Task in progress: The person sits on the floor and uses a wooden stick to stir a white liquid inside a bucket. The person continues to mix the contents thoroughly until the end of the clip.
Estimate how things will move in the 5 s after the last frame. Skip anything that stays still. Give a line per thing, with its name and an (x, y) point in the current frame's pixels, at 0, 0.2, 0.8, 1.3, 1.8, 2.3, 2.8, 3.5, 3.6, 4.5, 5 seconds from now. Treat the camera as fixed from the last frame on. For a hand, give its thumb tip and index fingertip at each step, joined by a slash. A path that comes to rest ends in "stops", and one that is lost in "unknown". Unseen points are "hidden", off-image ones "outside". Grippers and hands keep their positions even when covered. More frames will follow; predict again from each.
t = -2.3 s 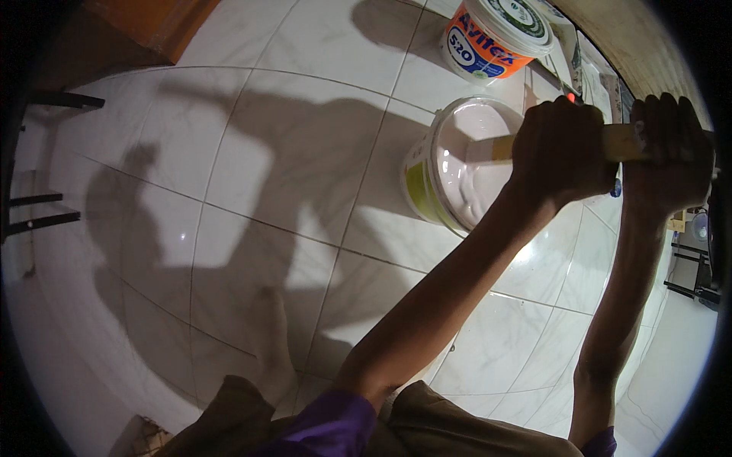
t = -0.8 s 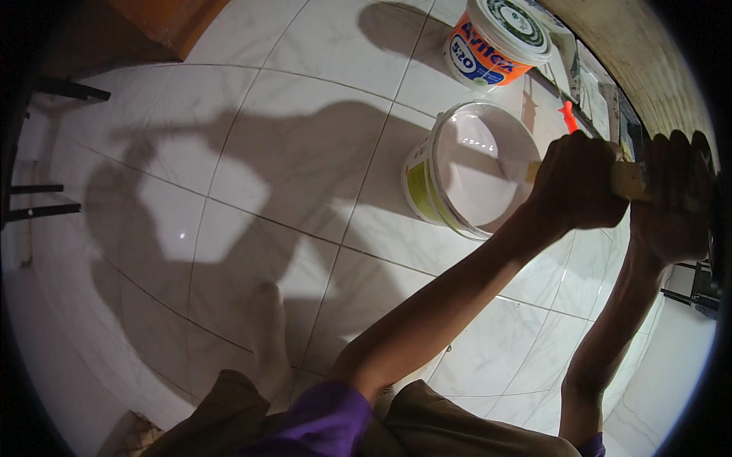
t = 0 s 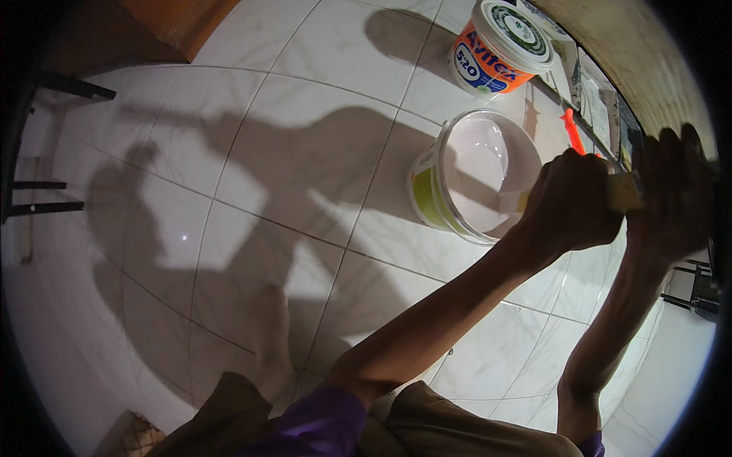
long wooden stirring stick: (615, 193) (607, 160) (609, 171) (621, 199) (620, 193) (603, 144) (603, 164) (630, 211) (638, 217) (665, 259) (653, 283)
left hand: (609, 207)/(597, 193) (599, 177)/(587, 162) (597, 180)/(582, 171) (609, 208)/(599, 192) (611, 198)/(603, 182) (596, 159)/(587, 146) (593, 175)/(575, 164) (303, 79)/(307, 81) (207, 129)/(216, 143) (86, 436)/(101, 368) (25, 285)/(44, 260)
right hand: (698, 139)/(672, 106) (686, 127)/(669, 122) (686, 124)/(672, 128) (695, 157)/(685, 176) (695, 175)/(684, 195) (684, 129)/(671, 148) (682, 127)/(672, 150) unknown

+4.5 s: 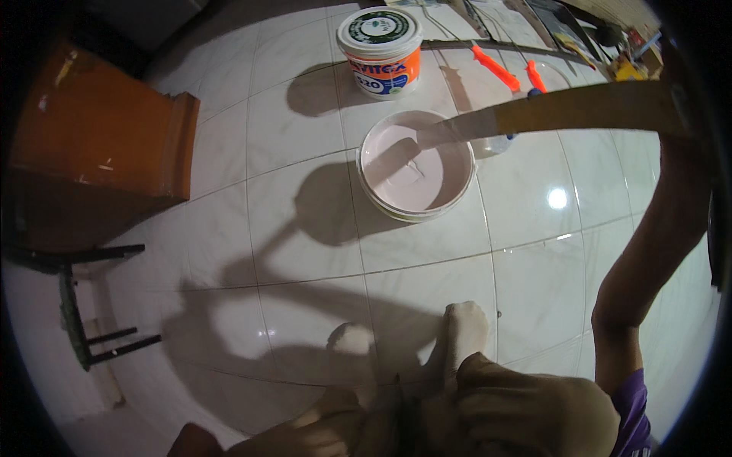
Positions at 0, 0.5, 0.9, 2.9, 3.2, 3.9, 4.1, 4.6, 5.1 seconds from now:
long wooden stirring stick: (583, 109) (578, 143) (576, 177) hidden hidden (605, 94) (558, 88) (515, 124) (546, 138)
left hand: (180, 414)/(196, 393) (133, 381)/(144, 367) (155, 365)/(161, 351) (376, 345)/(360, 348) (374, 345)/(360, 348) (375, 344)/(360, 346) (372, 344)/(360, 346) stops

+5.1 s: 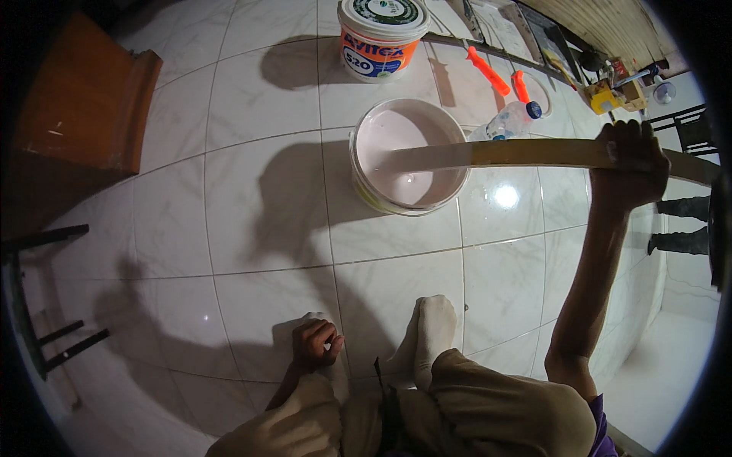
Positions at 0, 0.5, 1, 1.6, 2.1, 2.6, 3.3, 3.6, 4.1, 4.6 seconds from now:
long wooden stirring stick: (551, 153) (580, 138) (592, 144) (598, 144) (577, 111) (521, 114) (478, 75) (523, 149) (383, 25) (325, 52)
left hand: (339, 336)/(328, 340) (342, 336)/(330, 339) (343, 338)/(330, 340) (344, 337)/(330, 339) (341, 338)/(330, 341) (345, 340)/(332, 343) (350, 345)/(338, 346) (348, 344)/(334, 346) (322, 336)/(311, 336) (304, 323)/(293, 323)
right hand: (653, 148)/(642, 154) (705, 186)/(696, 176) unknown

